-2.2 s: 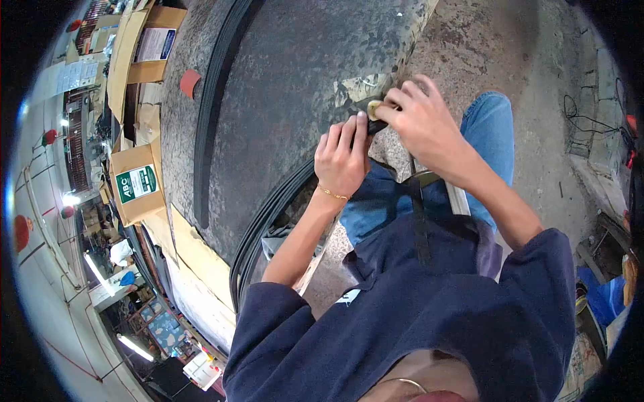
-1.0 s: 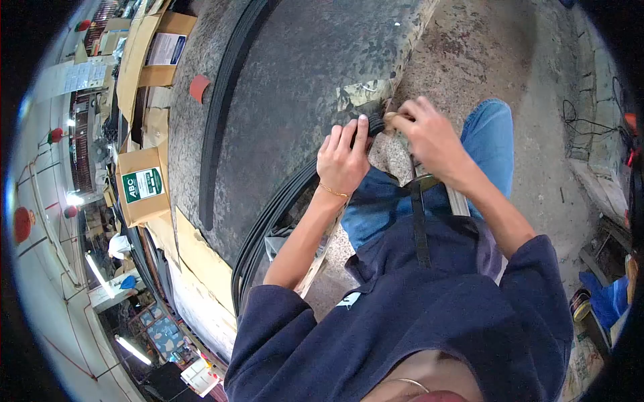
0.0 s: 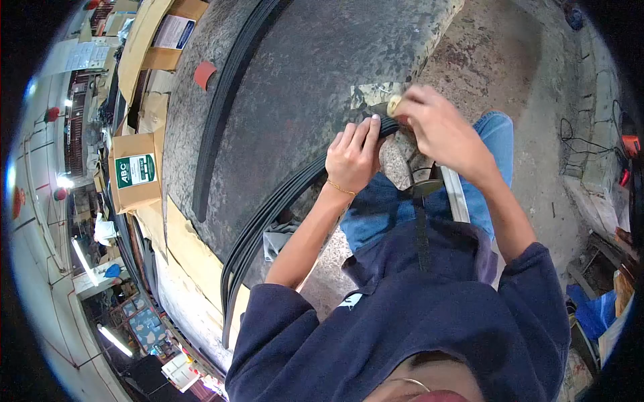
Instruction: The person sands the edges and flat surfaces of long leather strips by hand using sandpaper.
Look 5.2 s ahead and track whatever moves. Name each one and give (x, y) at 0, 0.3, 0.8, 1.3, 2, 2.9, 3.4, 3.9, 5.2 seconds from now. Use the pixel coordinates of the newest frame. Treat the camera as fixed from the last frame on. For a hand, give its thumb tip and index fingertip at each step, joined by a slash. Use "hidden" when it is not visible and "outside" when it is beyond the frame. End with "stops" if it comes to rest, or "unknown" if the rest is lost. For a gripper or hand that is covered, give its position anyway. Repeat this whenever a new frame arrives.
bundle of black leather strips: (285, 192) (284, 192) (285, 193) (289, 192) (291, 188) (308, 180) (311, 175) (307, 179) (299, 184)
red sandpaper sheet with yellow backing: (395, 107) (387, 115) (402, 117) (398, 119) (430, 137) (399, 124) (398, 116) (396, 108) (389, 105)
left hand: (376, 142)/(375, 117) (378, 141)/(375, 123) (379, 142)/(375, 132) (376, 139)/(369, 124) (380, 139)/(386, 118) (373, 147)/(390, 130) (376, 140)/(378, 120) stops
right hand: (410, 131)/(402, 125) (394, 132)/(384, 121) (401, 144)/(381, 124) (399, 142)/(387, 110) (440, 136)/(433, 114) (394, 147)/(409, 144) (413, 127)/(399, 118) (414, 120)/(400, 110) (411, 115)/(398, 110)

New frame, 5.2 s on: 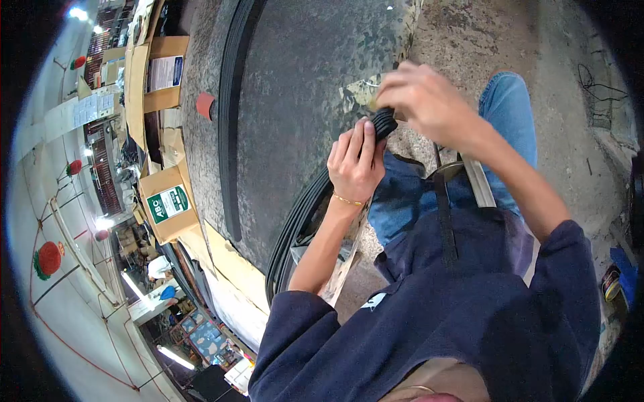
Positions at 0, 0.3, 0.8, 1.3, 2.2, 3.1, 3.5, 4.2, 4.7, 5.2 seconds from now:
bundle of black leather strips: (305, 204) (304, 206) (304, 207) (304, 206) (306, 209) (296, 186) (295, 187) (299, 199) (294, 203) (295, 206)
red sandpaper sheet with yellow backing: (377, 103) (382, 113) (377, 111) (385, 117) (411, 106) (430, 96) (438, 118) (406, 131) (398, 144) (446, 123)
left hand: (376, 139)/(371, 118) (375, 140)/(368, 119) (379, 141)/(369, 121) (377, 140)/(369, 121) (378, 140)/(368, 119) (356, 158)/(365, 122) (355, 155)/(356, 120) (371, 152)/(364, 126) (371, 149)/(362, 123) (363, 142)/(350, 108)
right hand: (404, 107)/(389, 105) (403, 120)/(386, 114) (401, 108)/(386, 106) (402, 116)/(392, 117) (430, 114)/(415, 106) (439, 106)/(433, 98) (434, 106)/(432, 94) (395, 159)/(378, 129) (409, 161)/(390, 120) (454, 114)/(446, 88)

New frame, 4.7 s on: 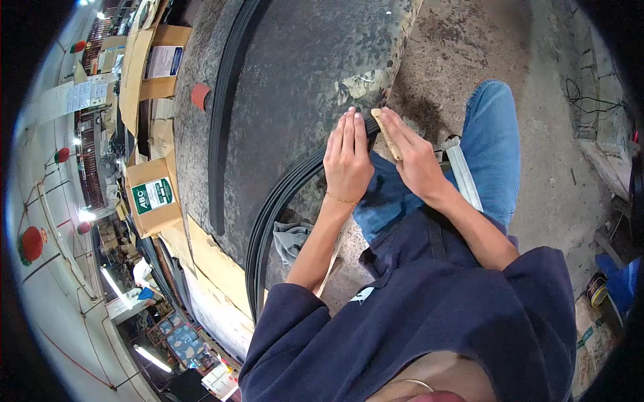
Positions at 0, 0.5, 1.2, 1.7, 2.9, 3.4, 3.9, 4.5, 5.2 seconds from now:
bundle of black leather strips: (284, 188) (284, 191) (284, 198) (281, 203) (275, 208) (277, 211) (281, 208) stops
red sandpaper sheet with yellow backing: (388, 136) (434, 119) (418, 139) (402, 150) (400, 143) (414, 119) (381, 125) (394, 134) (397, 119)
left hand: (362, 140)/(356, 113) (355, 132)/(346, 97) (367, 122)/(356, 103) (368, 124)/(358, 104) (366, 129)/(356, 106) (370, 124)/(358, 106) (365, 129)/(359, 107) (367, 130)/(357, 106) (362, 139)/(360, 107)
right hand: (398, 153)/(382, 112) (442, 111)/(436, 86) (424, 117)/(415, 76) (401, 135)/(375, 95) (404, 134)/(378, 98) (415, 127)/(391, 87) (397, 136)/(368, 100) (402, 143)/(383, 99) (411, 136)/(398, 89)

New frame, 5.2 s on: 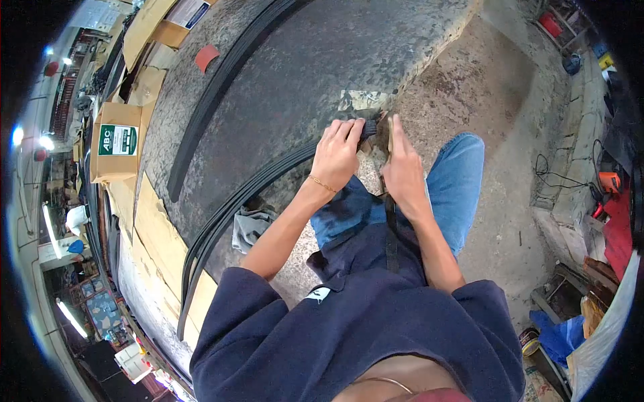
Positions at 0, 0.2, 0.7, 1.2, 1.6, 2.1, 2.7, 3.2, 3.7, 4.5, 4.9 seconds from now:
red sandpaper sheet with yellow backing: (387, 139) (369, 144) (372, 156) (379, 145) (378, 150) (382, 152) (382, 151) (388, 148) (376, 142) stops
right hand: (394, 156)/(398, 114) (376, 158)/(374, 120) (379, 158)/(380, 126) (384, 161)/(390, 121) (386, 169)/(388, 127) (384, 171)/(388, 132) (388, 170)/(386, 129) (392, 169)/(393, 127) (378, 158)/(383, 122) (374, 153)/(378, 120) (378, 148)/(379, 115)

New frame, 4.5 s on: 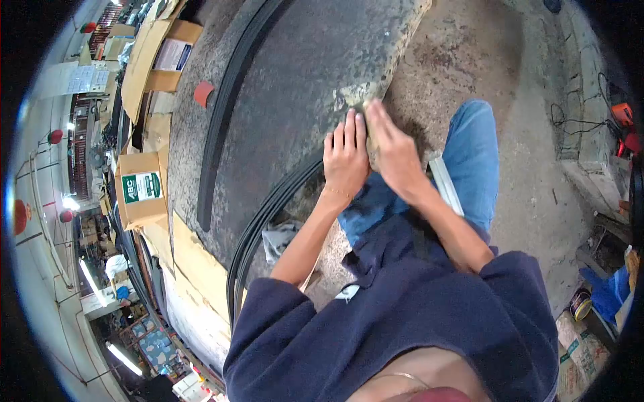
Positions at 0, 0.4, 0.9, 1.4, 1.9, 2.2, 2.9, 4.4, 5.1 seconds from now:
bundle of black leather strips: (281, 192) (282, 192) (285, 190) (285, 191) (272, 211) (270, 209) (267, 204) (253, 225) (264, 205)
red sandpaper sheet with yellow backing: (370, 131) (374, 129) (374, 128) (374, 140) (401, 137) (401, 136) (401, 138) (376, 103) (407, 139)
left hand: (360, 148)/(355, 118) (361, 143)/(355, 114) (361, 150)/(357, 120) (366, 148)/(357, 119) (331, 134)/(327, 118) (343, 146)/(323, 129) (342, 148)/(323, 143) (331, 142)/(318, 128) (342, 141)/(333, 119)
right hand: (377, 143)/(371, 109) (380, 137)/(372, 105) (381, 136)/(372, 104) (382, 147)/(371, 118) (410, 132)/(400, 110) (412, 134)/(404, 112) (410, 136)/(403, 112) (387, 122)/(368, 79) (418, 116)/(401, 103)

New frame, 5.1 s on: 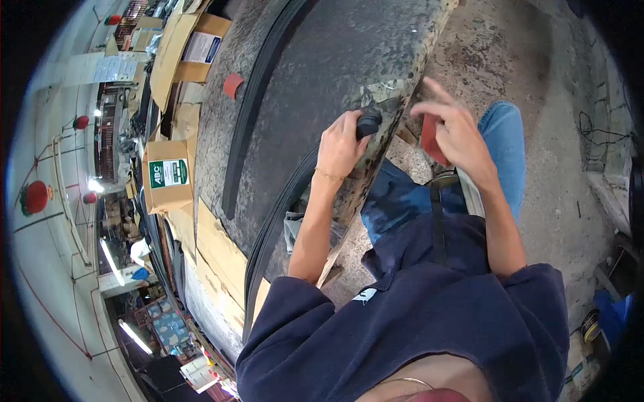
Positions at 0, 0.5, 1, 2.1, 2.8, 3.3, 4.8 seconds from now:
red sandpaper sheet with yellow backing: (432, 138) (378, 169) (397, 143) (406, 163) (420, 158) (442, 157) (432, 114)
left hand: (367, 137)/(359, 115) (368, 146)/(364, 126) (375, 137)/(370, 115) (380, 128)/(371, 106) (380, 130)/(374, 109) (377, 131)/(376, 105) (386, 134)/(380, 114)
right hand: (443, 115)/(426, 102) (384, 151)/(382, 133) (413, 137)/(406, 111) (400, 130)/(395, 99) (407, 128)/(397, 101) (442, 135)/(446, 136) (438, 120)/(440, 116)

